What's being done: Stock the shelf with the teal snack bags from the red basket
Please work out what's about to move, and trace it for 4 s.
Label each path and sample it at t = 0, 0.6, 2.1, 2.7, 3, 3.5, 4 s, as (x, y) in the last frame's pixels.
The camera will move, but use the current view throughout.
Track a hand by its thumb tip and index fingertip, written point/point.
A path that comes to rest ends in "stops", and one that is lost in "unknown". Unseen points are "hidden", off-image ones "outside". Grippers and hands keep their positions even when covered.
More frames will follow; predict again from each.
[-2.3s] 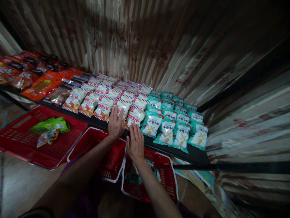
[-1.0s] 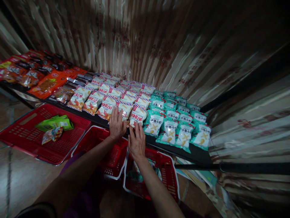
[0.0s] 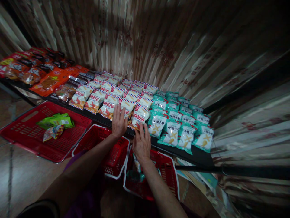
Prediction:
left hand: (127, 117)/(125, 108) (128, 118)/(126, 108) (123, 117)/(123, 107) (113, 112)/(114, 105) (113, 112)/(114, 105) stops
right hand: (136, 137)/(134, 129) (137, 135)/(134, 129) (125, 120)/(130, 113) stops

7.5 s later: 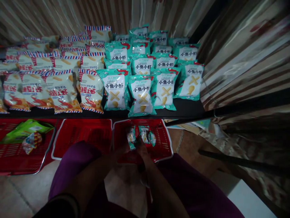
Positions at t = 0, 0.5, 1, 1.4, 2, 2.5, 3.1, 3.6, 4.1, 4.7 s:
teal snack bag: (132, 144) (135, 146) (140, 151) (140, 159) (141, 160) (137, 153) (138, 150) (135, 149) (132, 151) (123, 154)

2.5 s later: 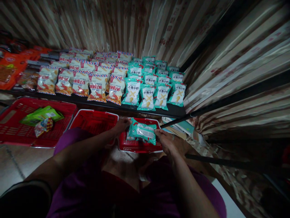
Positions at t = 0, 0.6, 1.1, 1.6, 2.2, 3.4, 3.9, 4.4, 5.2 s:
teal snack bag: (143, 131) (143, 130) (141, 129) (139, 131) (132, 133) (137, 130) (132, 132) (132, 135) (135, 140)
left hand: (133, 123)/(130, 126) (132, 127)/(129, 128) (128, 124)/(127, 125) (128, 123)/(127, 124) (125, 122)/(124, 124) (129, 122)/(127, 123) (131, 123)/(131, 125) (134, 125)/(133, 124) (137, 131)/(139, 129)
right hand: (153, 130)/(154, 133) (153, 129)/(154, 132) (151, 131)/(153, 134) (150, 130)/(150, 129) (141, 141)/(140, 137) (144, 136)/(143, 131) (136, 142)/(131, 138) (143, 129)/(143, 128) (144, 127)/(145, 130)

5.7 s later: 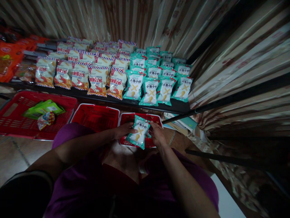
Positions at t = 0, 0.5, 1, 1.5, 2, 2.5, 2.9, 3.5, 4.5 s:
teal snack bag: (139, 131) (137, 127) (137, 128) (137, 128) (138, 127) (137, 127) (138, 127) (137, 127) (135, 125)
left hand: (140, 132)/(141, 128) (139, 128)/(140, 124) (138, 126)/(139, 125) (137, 127)/(136, 125) (136, 127)/(135, 123) (135, 127)/(133, 118) (134, 127)/(133, 118) (133, 127)/(133, 118) (138, 123)/(138, 121)
right hand: (150, 120)/(151, 124) (142, 127)/(142, 127) (140, 128)/(142, 126) (140, 128)/(143, 127) (140, 129)/(143, 127) (141, 128)/(144, 126) (141, 128)/(143, 125) (140, 127)/(143, 124) (138, 128)/(139, 123)

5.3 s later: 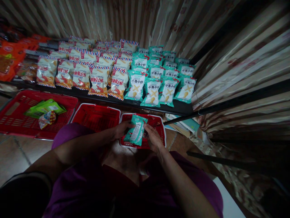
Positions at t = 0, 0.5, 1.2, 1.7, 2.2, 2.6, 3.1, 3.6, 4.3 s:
teal snack bag: (136, 130) (138, 132) (133, 126) (134, 127) (139, 126) (140, 126) (141, 127) (148, 131) (162, 130)
left hand: (139, 126)/(140, 123) (140, 128)/(141, 126) (135, 123)/(137, 122) (133, 123)/(136, 123) (132, 121)/(135, 121) (133, 121)/(134, 120) (137, 133)/(136, 128) (140, 139)/(140, 131) (155, 136)/(155, 126)
right hand: (144, 124)/(143, 126) (144, 124)/(144, 126) (139, 129)/(137, 124) (140, 130)/(138, 124) (141, 126)/(137, 127) (140, 128)/(141, 125) (143, 128)/(144, 125) (148, 138)/(149, 128) (166, 138)/(164, 128)

